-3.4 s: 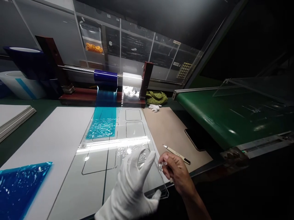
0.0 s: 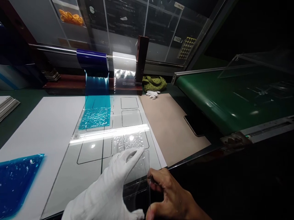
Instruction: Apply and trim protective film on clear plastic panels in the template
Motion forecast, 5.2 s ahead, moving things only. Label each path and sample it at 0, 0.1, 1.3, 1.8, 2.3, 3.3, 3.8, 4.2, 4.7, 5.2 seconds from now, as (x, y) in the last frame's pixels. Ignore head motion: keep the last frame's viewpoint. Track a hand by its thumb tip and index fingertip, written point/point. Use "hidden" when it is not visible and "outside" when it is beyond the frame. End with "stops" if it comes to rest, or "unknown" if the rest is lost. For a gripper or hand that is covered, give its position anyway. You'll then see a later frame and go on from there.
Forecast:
cream utility knife: (151, 178) (151, 178) (174, 138) (174, 140) (174, 140) (174, 140) (174, 140) (174, 140) hidden hidden
clear plastic panel: (137, 183) (138, 183) hidden hidden (144, 177) (118, 145) (128, 116) (129, 117) (127, 118) (127, 118)
right hand: outside/(156, 192) outside/(155, 192) (187, 142)/(183, 140) (220, 166)/(218, 165) (195, 162)/(203, 146) (139, 142)/(137, 114) (138, 124)/(130, 102) (137, 123)/(129, 103) (141, 126)/(137, 109) (144, 132)/(140, 117)

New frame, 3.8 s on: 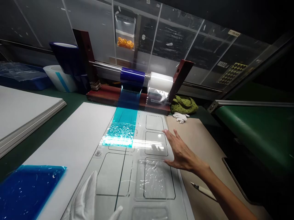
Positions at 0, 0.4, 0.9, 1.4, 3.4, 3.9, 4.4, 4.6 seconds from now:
cream utility knife: (204, 191) (204, 191) hidden hidden (204, 185) (173, 199) (159, 192) (170, 193)
panel with blue film: (119, 134) (119, 134) (120, 135) (117, 135) hidden hidden outside outside
right hand: (165, 157)/(164, 131) (164, 154)/(161, 130) (170, 162)/(171, 141) (176, 178)/(176, 156) (206, 188)/(206, 189) (162, 203)/(157, 203) (147, 197)/(146, 204) (161, 197)/(159, 207)

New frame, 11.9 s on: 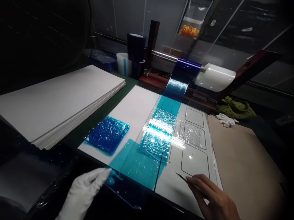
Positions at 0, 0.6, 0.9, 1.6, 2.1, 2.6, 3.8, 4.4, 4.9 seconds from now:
cream utility knife: (195, 187) (186, 182) (177, 162) (163, 132) (192, 146) (176, 154) (181, 174) (185, 173) (209, 166)
clear panel with protective film: (155, 145) (155, 145) (155, 145) (155, 145) (155, 145) (156, 143) (107, 134) (106, 134) (115, 128)
right hand: (192, 186)/(186, 180) (181, 181)/(176, 177) unknown

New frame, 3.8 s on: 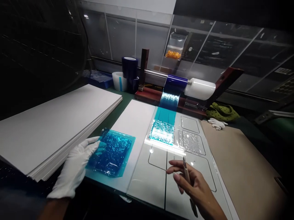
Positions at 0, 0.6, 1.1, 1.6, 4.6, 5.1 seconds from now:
cream utility knife: (189, 185) (190, 182) (220, 170) (225, 173) (252, 184) (252, 184)
clear panel with protective film: (112, 153) (110, 153) (105, 150) stops
left hand: (102, 142)/(102, 138) (105, 140)/(105, 137) (157, 144)/(153, 131) (200, 160)/(199, 143) unknown
right hand: (173, 170)/(168, 163) (185, 171)/(178, 159) (218, 167)/(214, 167) (215, 163)/(211, 162) unknown

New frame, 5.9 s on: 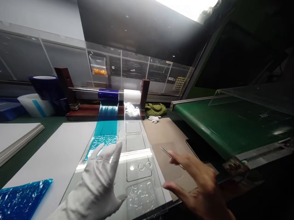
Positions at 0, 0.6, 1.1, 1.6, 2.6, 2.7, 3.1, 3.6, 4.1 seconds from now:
cream utility knife: (172, 158) (172, 158) (172, 158) (172, 158) (172, 158) (172, 158) (166, 153) (148, 208) (157, 209)
clear plastic panel: (108, 171) (89, 186) (77, 198) (87, 200) (107, 195) (108, 195) (115, 194) (130, 218) (142, 215)
clear plastic panel: (177, 168) (143, 180) (127, 183) (135, 182) (155, 137) stops
left hand: (121, 182)/(118, 144) (106, 213)/(86, 159) (92, 198)/(102, 154) outside/(99, 161) unknown
right hand: (163, 181)/(168, 153) (150, 213)/(144, 149) (149, 191)/(132, 148) (157, 202)/(151, 151) (156, 141)/(160, 129) (157, 141)/(160, 131) (162, 155)/(160, 161) outside outside

